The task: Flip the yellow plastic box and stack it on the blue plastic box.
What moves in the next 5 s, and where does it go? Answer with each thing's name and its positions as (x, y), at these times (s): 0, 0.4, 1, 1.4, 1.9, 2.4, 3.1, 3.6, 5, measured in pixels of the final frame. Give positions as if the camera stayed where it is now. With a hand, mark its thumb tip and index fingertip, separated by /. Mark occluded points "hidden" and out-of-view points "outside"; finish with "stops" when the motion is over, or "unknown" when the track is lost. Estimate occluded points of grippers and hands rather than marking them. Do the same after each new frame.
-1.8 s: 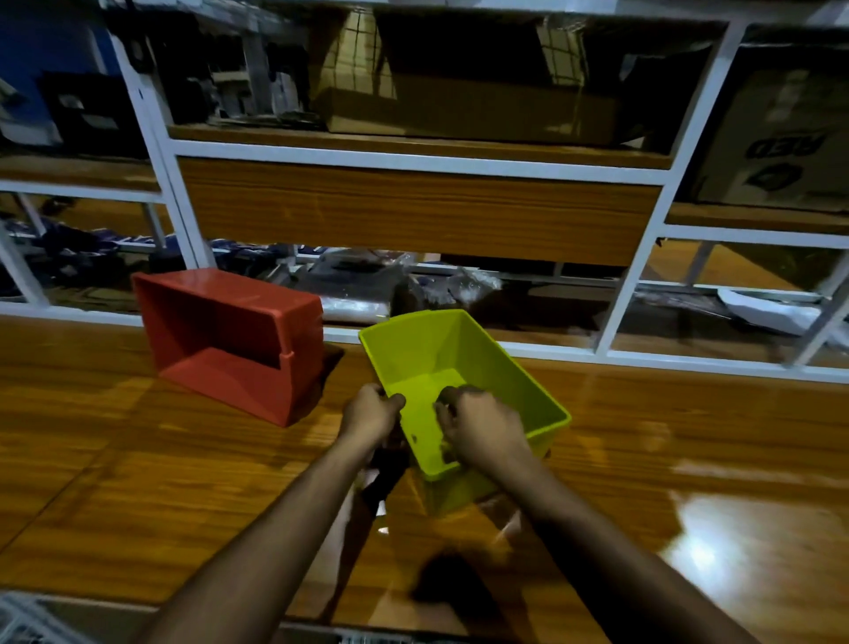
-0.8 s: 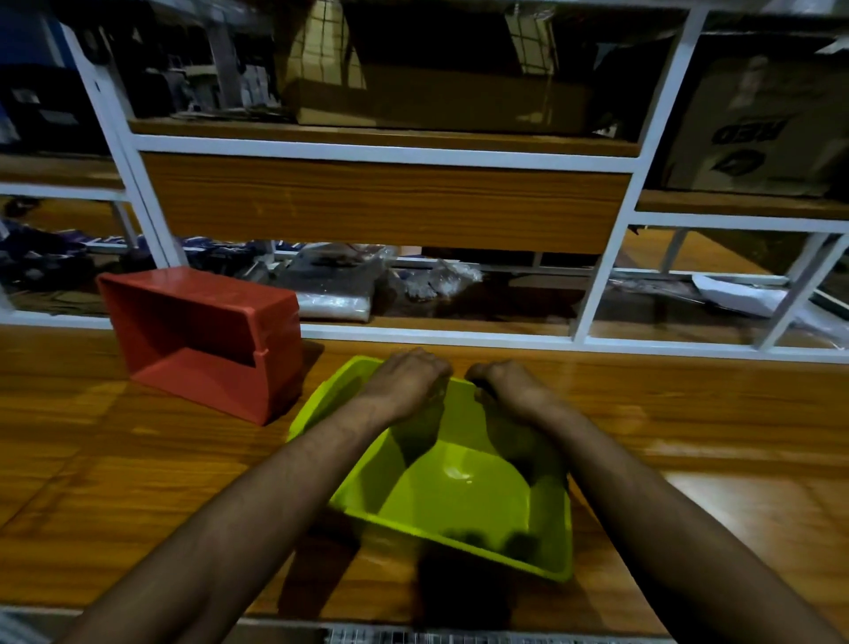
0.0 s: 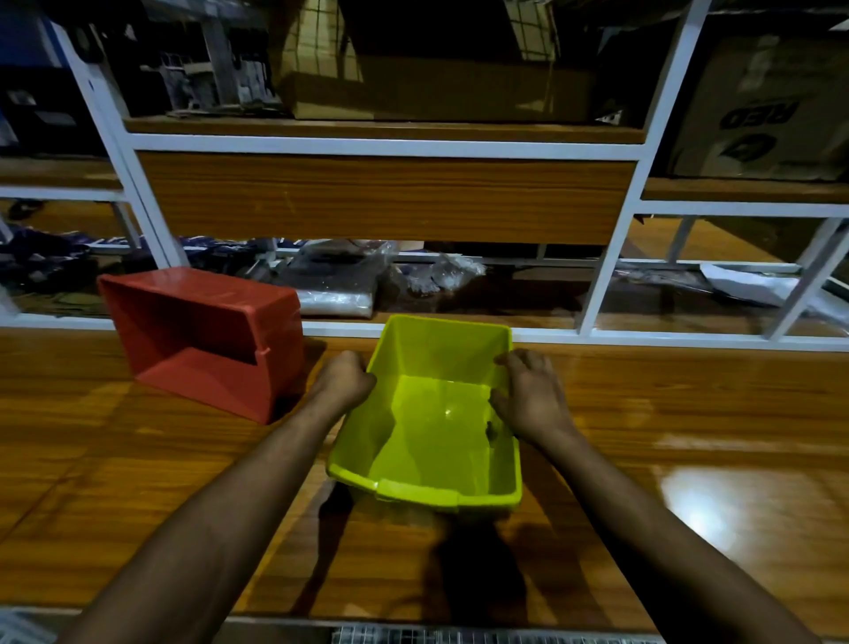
yellow plastic box: (434, 418) (435, 418) (741, 506) outside hidden outside outside outside outside
left hand: (369, 380)/(365, 382) (367, 394)/(381, 380) (627, 422)/(655, 399) outside outside outside outside outside outside
right hand: (493, 396)/(499, 361) (510, 405)/(501, 397) outside outside unknown

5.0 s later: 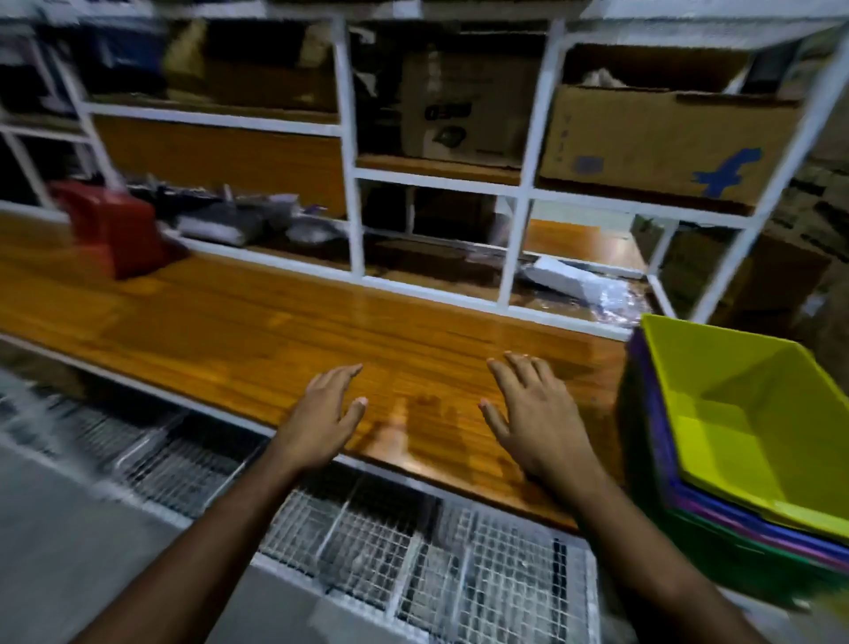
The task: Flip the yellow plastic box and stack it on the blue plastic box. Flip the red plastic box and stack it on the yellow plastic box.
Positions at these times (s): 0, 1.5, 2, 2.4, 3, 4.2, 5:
red plastic box: (111, 228) (111, 228) (101, 222) (97, 226) (119, 250) (106, 309) (107, 290)
left hand: (366, 395)/(359, 361) (75, 256)/(72, 233) (106, 229)/(105, 217) (77, 236)/(87, 221) (62, 263)/(86, 258) (76, 237)/(80, 241) (36, 247)/(55, 239)
right hand: (481, 398)/(494, 360) (72, 255)/(93, 236) (53, 237)/(79, 216) (77, 208)/(105, 207) (115, 258)/(123, 260) (123, 258)/(150, 247) (103, 260)/(100, 256)

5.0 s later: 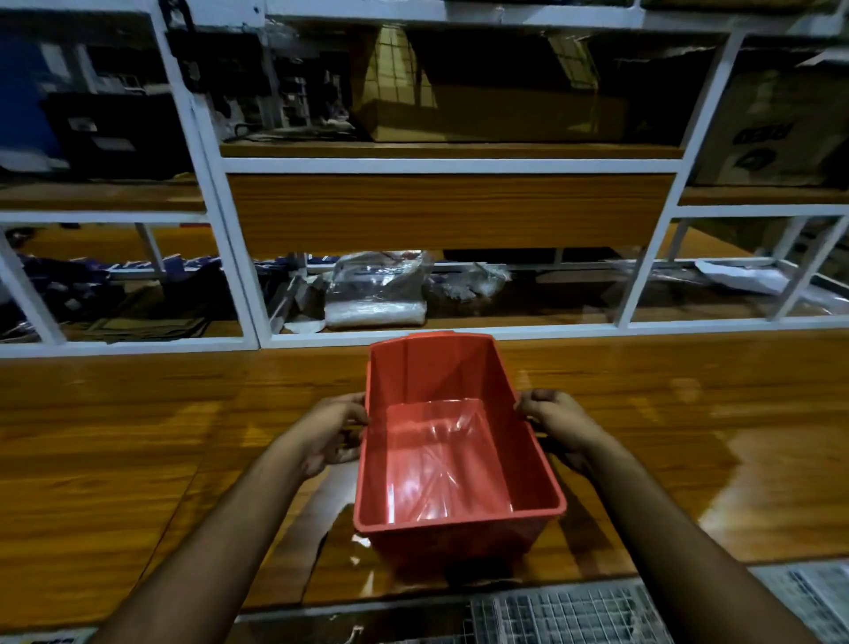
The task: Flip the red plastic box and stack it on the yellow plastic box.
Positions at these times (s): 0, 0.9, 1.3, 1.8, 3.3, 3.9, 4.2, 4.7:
red plastic box: (448, 451) outside outside outside outside outside outside outside
left hand: (367, 426)/(389, 400) outside outside outside outside outside outside outside
right hand: (514, 411)/(506, 406) outside outside outside outside outside outside outside

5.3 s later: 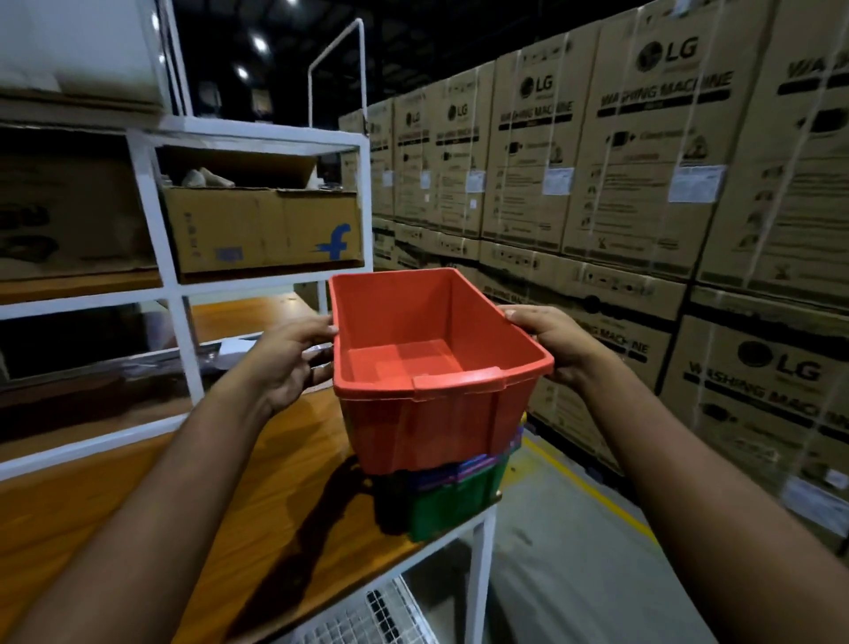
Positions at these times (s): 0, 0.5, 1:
red plastic box: (427, 369) (439, 363) (443, 376)
left hand: (339, 330)/(357, 318) (371, 338)/(382, 328) (378, 365)/(392, 354)
right hand: (505, 320)/(489, 317) (500, 320)/(485, 320) (492, 334)/(477, 337)

